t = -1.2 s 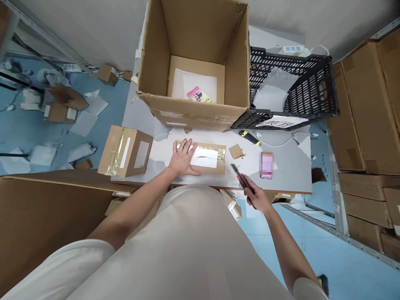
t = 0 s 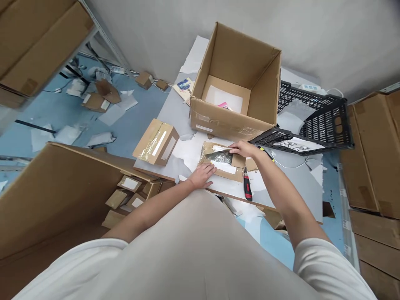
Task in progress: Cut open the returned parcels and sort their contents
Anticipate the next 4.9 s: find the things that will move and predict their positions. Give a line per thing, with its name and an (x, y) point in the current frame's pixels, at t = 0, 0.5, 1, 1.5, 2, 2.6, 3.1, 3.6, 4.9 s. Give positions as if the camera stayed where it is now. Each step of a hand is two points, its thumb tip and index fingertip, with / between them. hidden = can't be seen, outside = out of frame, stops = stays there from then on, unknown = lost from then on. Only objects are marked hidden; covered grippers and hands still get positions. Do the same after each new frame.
cardboard parcel with white labels: (223, 162) (222, 158) (221, 157) (226, 157) (231, 160) (229, 159) (227, 163) (225, 166) (231, 147)
green and white product box: hidden (223, 159) (223, 159) (223, 159) (223, 159) (223, 159) (218, 161) (221, 161) (226, 178)
left hand: (213, 183)/(217, 170) (212, 187)/(217, 171) (200, 171)/(210, 154) (213, 168)/(211, 168) (210, 175)/(207, 155) (221, 175)/(219, 156) unknown
right hand: (229, 152)/(227, 150) (232, 144)/(236, 140) (227, 181)/(226, 178) (229, 173)/(227, 168) (251, 176)/(246, 168) (224, 173)/(221, 167) (235, 170)/(232, 163) (234, 171)/(236, 157) (228, 187)/(224, 178)

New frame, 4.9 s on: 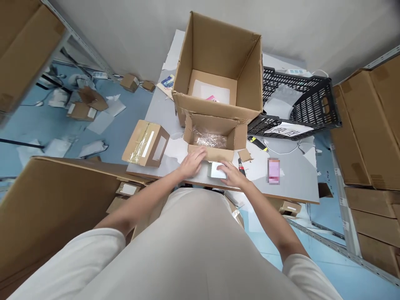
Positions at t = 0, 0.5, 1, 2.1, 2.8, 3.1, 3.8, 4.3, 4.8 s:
green and white product box: (218, 170) (218, 171) (219, 177) (217, 174) (215, 173) (218, 172) (225, 178) stops
light blue thermos bottle: hidden hidden hidden (217, 169) (216, 169) (223, 171) (233, 137) stops
left hand: (201, 165)/(208, 155) (219, 181)/(217, 161) (213, 182)/(217, 160) (216, 188)/(210, 175) (215, 179)/(213, 171) (218, 181)/(214, 173) (222, 167)/(215, 153) (226, 167)/(217, 148) (215, 161)/(225, 159)
right hand: (222, 179)/(216, 170) (218, 179)/(219, 165) (221, 180)/(218, 175) (218, 175)/(220, 171) (219, 174)/(220, 167) (228, 178)/(229, 169) (255, 101)/(249, 107) (247, 109)/(249, 111) (251, 112)/(250, 109)

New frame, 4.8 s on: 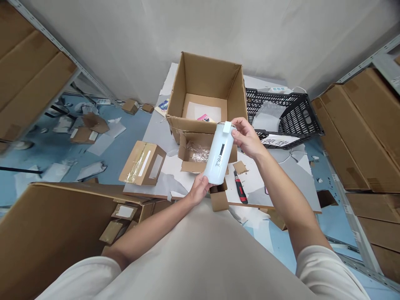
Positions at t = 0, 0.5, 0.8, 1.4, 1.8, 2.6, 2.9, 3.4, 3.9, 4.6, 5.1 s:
green and white product box: (219, 193) (219, 193) (219, 193) (219, 193) (219, 193) (214, 195) (213, 194) (210, 192) (214, 189) stops
light blue thermos bottle: (220, 153) (221, 150) (221, 152) (223, 150) (220, 151) (232, 175) (223, 183) (214, 186) (214, 186) hidden hidden
left hand: (205, 176)/(217, 173) (204, 171)/(209, 164) (198, 166)/(219, 171) (216, 178)/(206, 163) (198, 167)/(217, 171) (215, 197)/(213, 181) (214, 197)/(212, 181) (213, 196)/(212, 181) (214, 195)/(211, 178) (209, 199)/(213, 190) (213, 200)/(213, 194)
right hand: (232, 131)/(232, 127) (239, 133)/(234, 123) (236, 131)/(231, 123) (235, 130)/(232, 124) (241, 129)/(234, 126) (247, 174)/(254, 165) (231, 190)/(236, 180) (215, 192)/(215, 187) (220, 196)/(212, 188) (227, 202)/(217, 188) (221, 194)/(218, 183)

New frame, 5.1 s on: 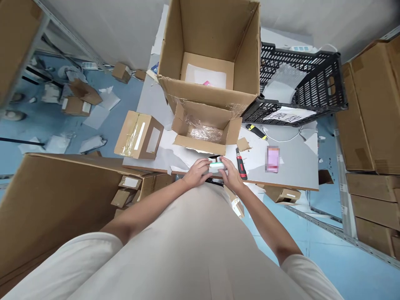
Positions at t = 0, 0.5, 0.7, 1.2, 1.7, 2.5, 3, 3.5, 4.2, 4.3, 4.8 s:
cardboard parcel with white labels: (206, 128) (206, 128) (206, 128) (206, 128) (206, 128) (206, 128) (206, 128) (204, 137) (271, 206) (274, 220) (271, 248)
green and white product box: (216, 166) (214, 169) (213, 170) (214, 169) (283, 141) (264, 92) (269, 93) stops
left hand: (212, 175)/(212, 170) (215, 181)/(214, 159) (214, 180)/(214, 162) (209, 176)/(215, 164) (201, 163)/(200, 149) (195, 149)/(200, 146) (187, 156)/(174, 138) (188, 152)/(184, 144) (238, 199)/(244, 181) (244, 209)/(251, 193) (261, 232)/(267, 221)
right hand: (221, 170)/(218, 159) (218, 171)/(215, 161) (217, 171)/(213, 161) (214, 181)/(215, 168) (292, 148)/(311, 136) (262, 89)/(268, 94) (281, 102)/(288, 94) (216, 155)/(221, 146) (251, 226)/(291, 251) (256, 236)/(294, 255) (286, 269)/(289, 267)

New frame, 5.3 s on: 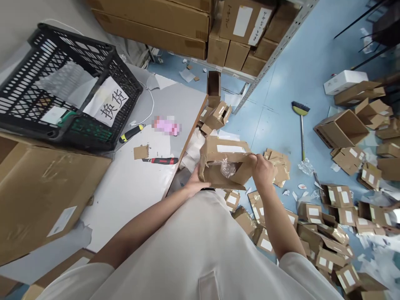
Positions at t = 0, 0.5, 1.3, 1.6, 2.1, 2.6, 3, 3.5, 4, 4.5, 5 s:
cardboard parcel with white labels: (226, 163) (244, 160) (201, 178) hidden hidden hidden hidden hidden hidden hidden hidden
cardboard parcel with yellowish tape: (69, 265) (69, 265) (69, 265) (69, 265) outside (38, 270) (92, 223) (91, 221) (100, 216) (90, 221) (92, 223)
left hand: (211, 185)/(203, 165) (224, 174)/(216, 162) (175, 180)/(171, 171) (89, 275)/outside outside (51, 278)/(60, 260) (114, 230)/(99, 227) (102, 234)/(105, 227) (127, 231)/(113, 228) (112, 234)/(112, 229) (106, 234)/(110, 229)
right hand: (253, 154)/(255, 161) (250, 185)/(255, 172) (214, 169)/(210, 162) (139, 195)/(131, 193) outside/(32, 288) (111, 215)/(116, 203) (141, 195)/(141, 183) (128, 188)/(128, 181) (144, 184)/(140, 178) (131, 191)/(133, 187) (128, 188)/(136, 186)

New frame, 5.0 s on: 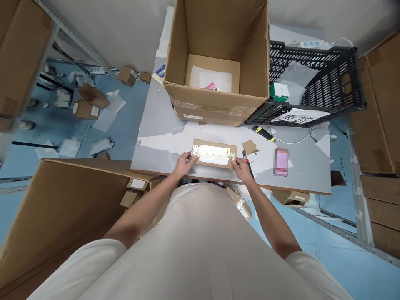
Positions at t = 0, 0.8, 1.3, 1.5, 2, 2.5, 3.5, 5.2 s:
red and black utility knife: (248, 164) (248, 164) (248, 164) (248, 164) (248, 163) (248, 162) (226, 152) hidden
left hand: (196, 158)/(195, 154) (195, 149)/(195, 155) (194, 167)/(193, 158) (195, 163)/(195, 159) (200, 150)/(195, 152) (200, 154)/(197, 145) (201, 161)/(205, 157) (213, 160)/(208, 136)
right hand: (232, 161)/(231, 162) (230, 156)/(230, 164) (227, 174)/(228, 162) (229, 167)/(228, 164) (233, 149)/(232, 158) (250, 170)/(252, 161) (234, 155)/(220, 151) unknown

